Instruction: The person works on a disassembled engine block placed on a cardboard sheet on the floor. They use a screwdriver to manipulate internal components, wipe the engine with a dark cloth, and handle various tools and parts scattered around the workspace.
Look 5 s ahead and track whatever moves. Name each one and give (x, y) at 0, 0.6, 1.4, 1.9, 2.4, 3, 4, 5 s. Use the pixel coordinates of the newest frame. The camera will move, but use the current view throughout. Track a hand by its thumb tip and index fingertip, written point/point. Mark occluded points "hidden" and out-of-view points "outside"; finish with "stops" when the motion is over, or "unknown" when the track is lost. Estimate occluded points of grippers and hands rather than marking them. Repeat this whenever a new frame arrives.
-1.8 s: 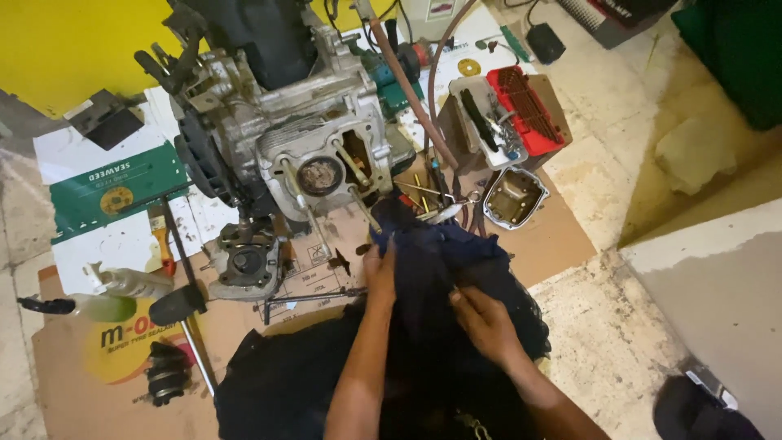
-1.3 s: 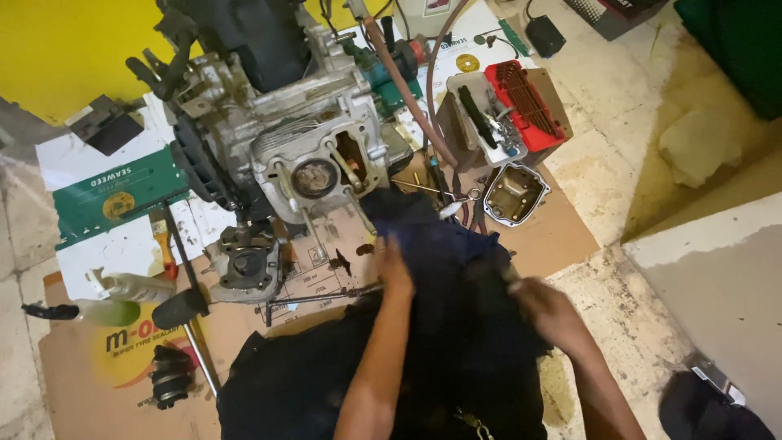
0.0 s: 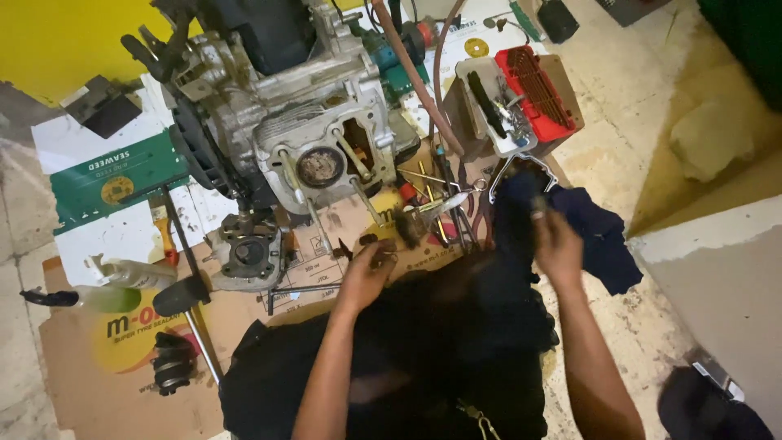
yellow utility knife: hidden (382, 255) (359, 245) (360, 267) (362, 262) (363, 263) (366, 263) hidden
small white tube: (453, 202) (453, 202) (453, 202) hidden hidden (438, 153) (453, 152) (453, 152)
left hand: (395, 262)/(395, 242) (374, 256)/(370, 243) (364, 260)/(361, 246) (348, 250)/(348, 243) (350, 247)/(350, 241) (354, 248)/(353, 246) (359, 247)/(358, 241) (342, 236)/(334, 229)
right hand: (533, 217)/(533, 216) (391, 274)/(376, 246) (375, 263)/(362, 249) (423, 220)/(426, 209) (442, 197)/(451, 184) (437, 182)/(435, 179) (439, 195)/(442, 200) (429, 218)/(422, 196)

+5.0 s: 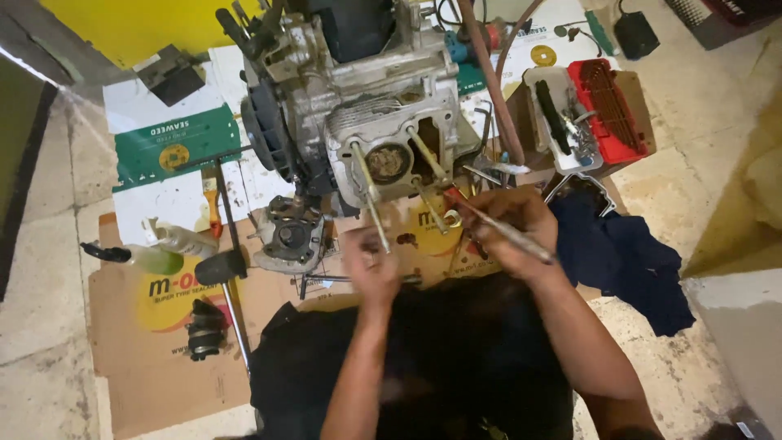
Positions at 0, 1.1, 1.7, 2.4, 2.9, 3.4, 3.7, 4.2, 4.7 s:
metal-handled screwdriver with red shaft: (499, 227) (440, 189) (443, 184) (448, 189) (449, 186) (458, 175) (449, 181) stops
left hand: (390, 237)/(382, 229) (404, 159)/(368, 109) stops
right hand: (488, 232)/(481, 209) (439, 201)/(431, 191) (442, 197)/(433, 186) (442, 202)/(433, 187) (437, 201)/(434, 180) (448, 188)/(441, 171) (446, 189)/(439, 174) (438, 194)/(433, 180) (437, 196)/(431, 180)

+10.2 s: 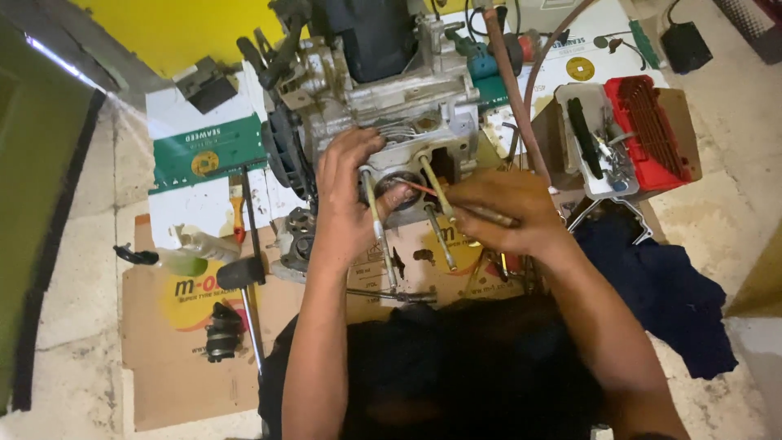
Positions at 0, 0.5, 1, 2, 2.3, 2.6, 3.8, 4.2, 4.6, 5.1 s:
metal-handled screwdriver with red shaft: (462, 204) (463, 202) (466, 196) (452, 217) (471, 221) (447, 215) (474, 212) (470, 203) stops
left hand: (413, 187)/(382, 137) (410, 189)/(382, 139) (410, 188)/(381, 139) (412, 213)/(383, 141) (376, 213)/(377, 138) (381, 217)/(378, 139) (391, 210)/(377, 139) stops
right hand: (456, 220)/(446, 201) (458, 219)/(446, 196) (465, 214)/(448, 193) (452, 229)/(439, 213) (460, 234)/(456, 214) (452, 232)/(446, 217) (469, 230)/(465, 209) (466, 231)/(454, 206) (463, 223)/(448, 203) (471, 221)/(452, 210)

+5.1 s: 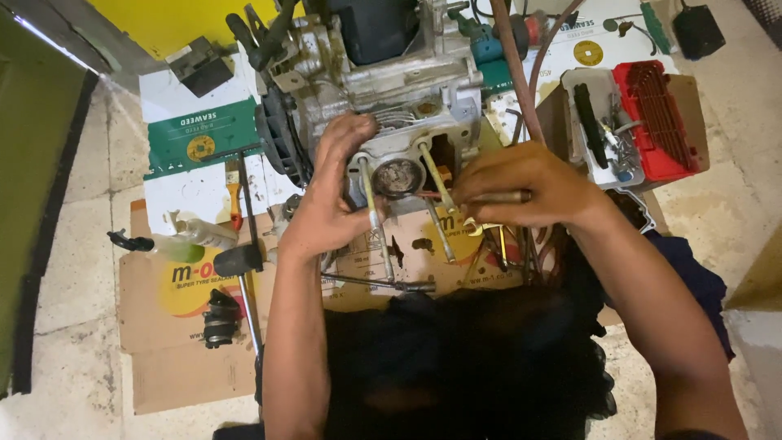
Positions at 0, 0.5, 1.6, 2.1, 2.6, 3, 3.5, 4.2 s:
metal-handled screwdriver with red shaft: (470, 197) (467, 203) (471, 206) (474, 198) (466, 208) stops
left hand: (391, 198)/(374, 126) (394, 202)/(374, 127) (391, 203)/(376, 129) (391, 202)/(376, 129) (395, 205)/(376, 127) (394, 204)/(375, 130) (398, 215)/(375, 129) (398, 211)/(374, 130)
right hand: (471, 214)/(452, 203) (469, 215)/(451, 207) (477, 226)/(462, 207) (475, 213)/(454, 201) (456, 221)/(454, 202) stops

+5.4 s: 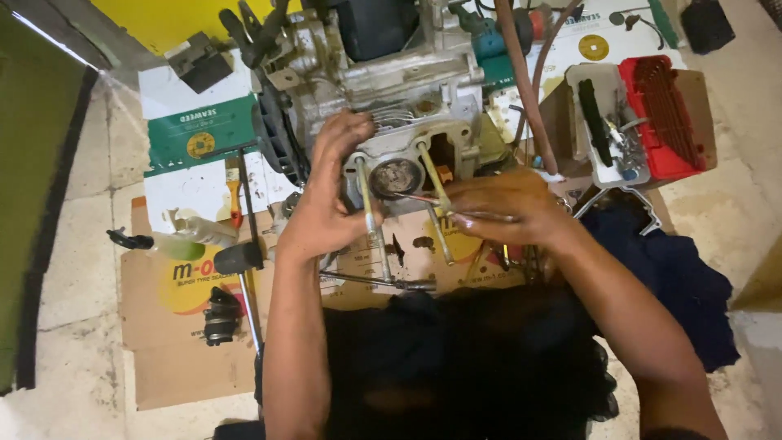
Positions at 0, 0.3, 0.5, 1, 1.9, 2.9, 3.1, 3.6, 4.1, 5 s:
metal-handled screwdriver with red shaft: (458, 208) (463, 206) (453, 206) (498, 226) (459, 213) (459, 216) (458, 212) (455, 215) (461, 218) (520, 268)
left hand: (398, 212)/(373, 126) (396, 216)/(371, 125) (394, 205)/(373, 125) (385, 205)/(368, 127) (370, 204)/(372, 125) (376, 202)/(371, 123) stops
right hand: (461, 220)/(455, 212) (461, 217)/(455, 210) (455, 219)/(448, 209) (486, 235)/(498, 219) (452, 224)/(455, 209) (456, 225)/(451, 217) (456, 222)/(450, 214) (448, 222)/(440, 211) (454, 226)/(448, 213) (486, 271)/(497, 258)

